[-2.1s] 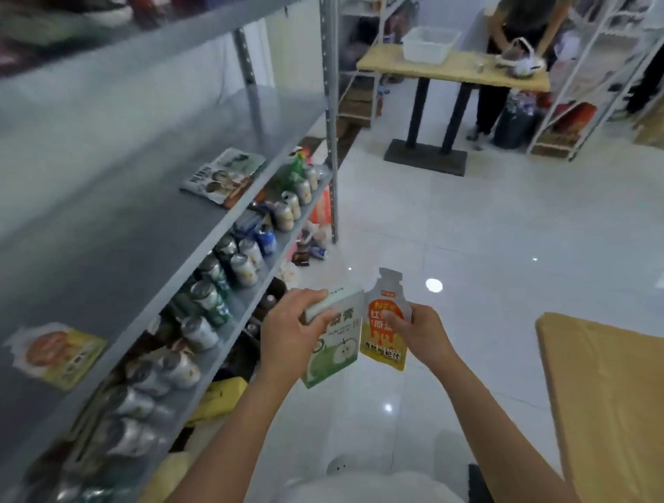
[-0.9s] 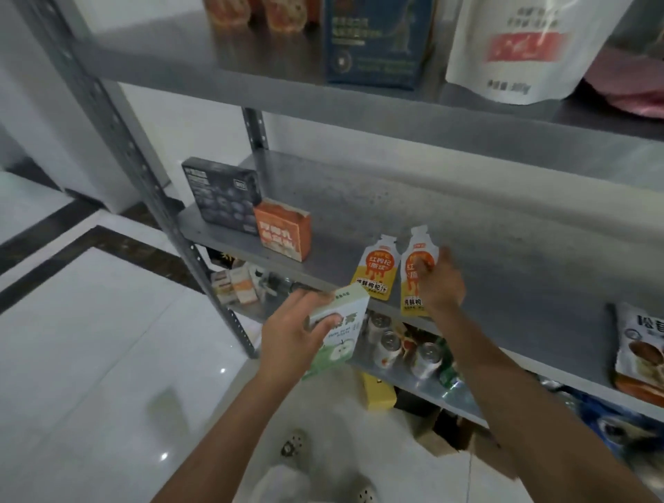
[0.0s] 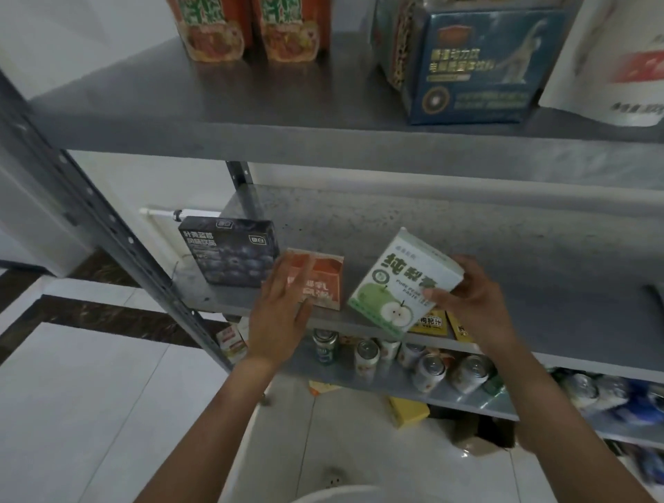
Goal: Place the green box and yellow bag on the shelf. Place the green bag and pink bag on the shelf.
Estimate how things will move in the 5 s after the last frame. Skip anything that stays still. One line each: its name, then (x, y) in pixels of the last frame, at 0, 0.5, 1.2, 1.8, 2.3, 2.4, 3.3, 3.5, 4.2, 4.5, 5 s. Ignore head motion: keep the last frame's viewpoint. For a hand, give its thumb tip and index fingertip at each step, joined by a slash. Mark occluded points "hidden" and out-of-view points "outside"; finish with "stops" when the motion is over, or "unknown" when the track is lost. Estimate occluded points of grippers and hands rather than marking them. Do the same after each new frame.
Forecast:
green and white pear box: (405, 283) (357, 250) (326, 244) stops
left hand: (307, 293)/(305, 256) (291, 313)/(305, 268) (292, 314)/(306, 265) (300, 309)/(306, 264) outside/(519, 445) outside outside unknown
right hand: (422, 291)/(437, 265) (364, 249)/(375, 226) (338, 249)/(342, 226) (393, 302)/(416, 276) outside outside unknown

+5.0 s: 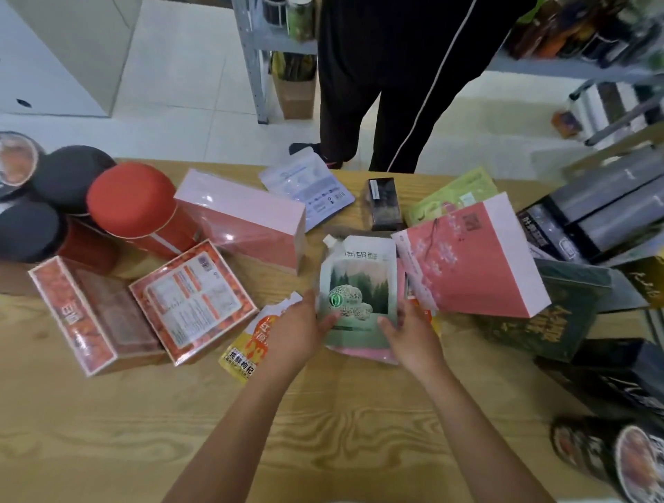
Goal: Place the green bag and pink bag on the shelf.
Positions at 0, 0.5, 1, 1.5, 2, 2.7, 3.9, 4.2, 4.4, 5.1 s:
green spouted pouch: (358, 292) (350, 303) (357, 363) outside hidden hidden hidden hidden hidden hidden
pink pouch: (379, 351) (382, 328) (417, 377) outside outside hidden hidden hidden hidden hidden
left hand: (337, 310)/(319, 294) (335, 328)/(332, 331) (334, 396)/(333, 372) outside outside unknown
right hand: (370, 316)/(387, 304) (359, 323)/(364, 314) (390, 383)/(387, 366) outside/(374, 480) outside unknown

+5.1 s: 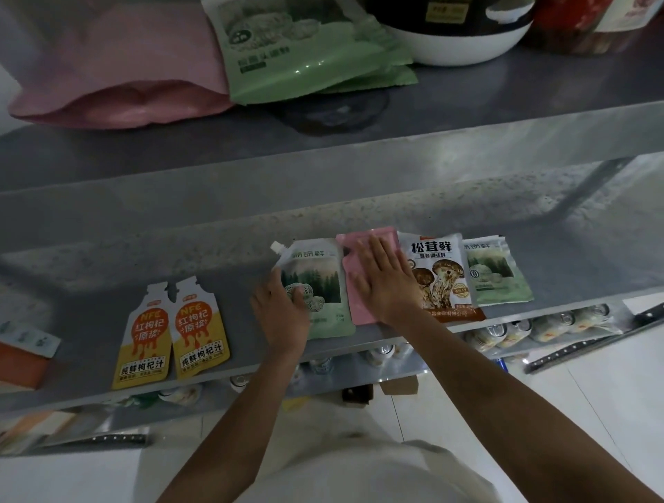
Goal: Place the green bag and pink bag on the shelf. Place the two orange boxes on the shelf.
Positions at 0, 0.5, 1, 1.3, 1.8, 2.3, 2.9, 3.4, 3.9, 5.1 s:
left hand: (298, 286)/(279, 271) (295, 293)/(286, 264) (506, 469)/(533, 414) outside unknown
right hand: (353, 270)/(362, 238) (361, 268)/(368, 237) outside/(638, 496) outside unknown

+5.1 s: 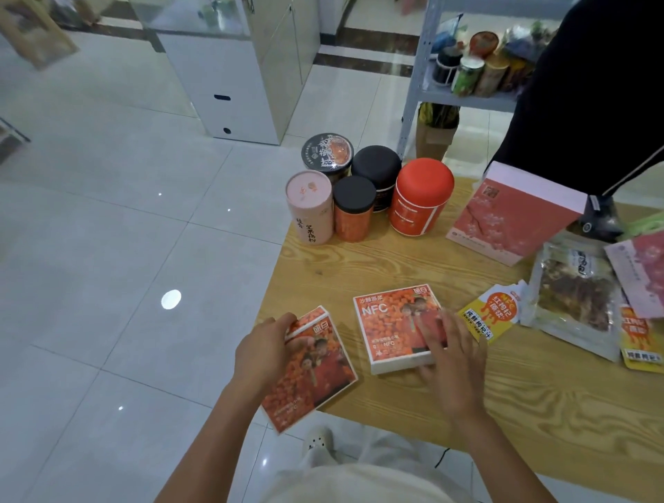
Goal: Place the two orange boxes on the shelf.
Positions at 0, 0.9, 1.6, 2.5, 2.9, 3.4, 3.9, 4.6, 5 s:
orange NFC box: (308, 368) (329, 355) (307, 361) outside outside hidden hidden hidden hidden
orange NFC box: (400, 328) (398, 317) (412, 327) (94, 458) outside outside hidden hidden hidden
left hand: (311, 329)/(298, 323) (325, 311)/(311, 309) (286, 318)/(272, 326) outside outside unknown
right hand: (419, 383)/(420, 327) (411, 332)/(369, 272) (402, 336)/(389, 282) outside/(36, 451) outside unknown

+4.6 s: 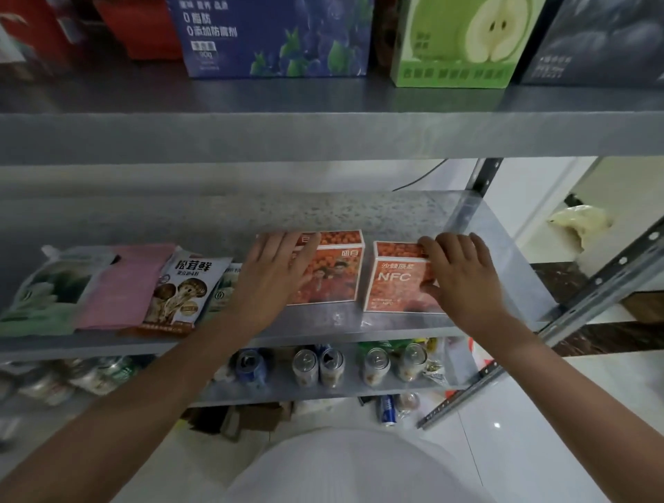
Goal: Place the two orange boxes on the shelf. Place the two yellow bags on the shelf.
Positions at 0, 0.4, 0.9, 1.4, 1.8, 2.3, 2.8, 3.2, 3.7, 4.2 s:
orange NFC box: (316, 268) (324, 256) (332, 227) (332, 223) (327, 222) (322, 220) hidden hidden hidden hidden
orange NFC box: (413, 277) (414, 261) (414, 228) (412, 223) (413, 223) (413, 223) hidden hidden hidden hidden
left hand: (307, 273)/(306, 230) (318, 264)/(317, 224) (313, 241)/(324, 201) (317, 230)/(325, 204) (352, 237)/(354, 221) outside/(335, 482) outside unknown
right hand: (428, 283)/(430, 241) (417, 268)/(426, 224) (415, 240)/(423, 195) (413, 233)/(420, 188) (435, 262)/(451, 234) outside outside unknown

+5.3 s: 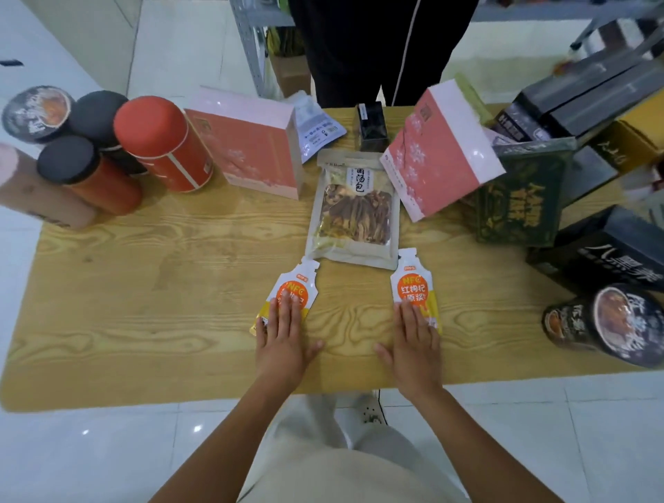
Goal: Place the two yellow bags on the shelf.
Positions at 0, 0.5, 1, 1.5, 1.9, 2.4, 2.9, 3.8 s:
yellow juice pouch: (289, 298) (338, 363) (341, 363) (342, 364) (283, 389) outside outside hidden
yellow juice pouch: (414, 291) (418, 338) (421, 352) (422, 359) (370, 387) outside outside hidden
left hand: (323, 335)/(291, 300) (358, 425)/(347, 365) (355, 398)/(352, 353) (354, 395)/(360, 351) (289, 452)/(287, 391) outside outside unknown
right hand: (377, 333)/(400, 317) (406, 408)/(415, 334) (423, 385)/(411, 338) (427, 383)/(413, 342) (397, 394)/(362, 358) outside outside unknown

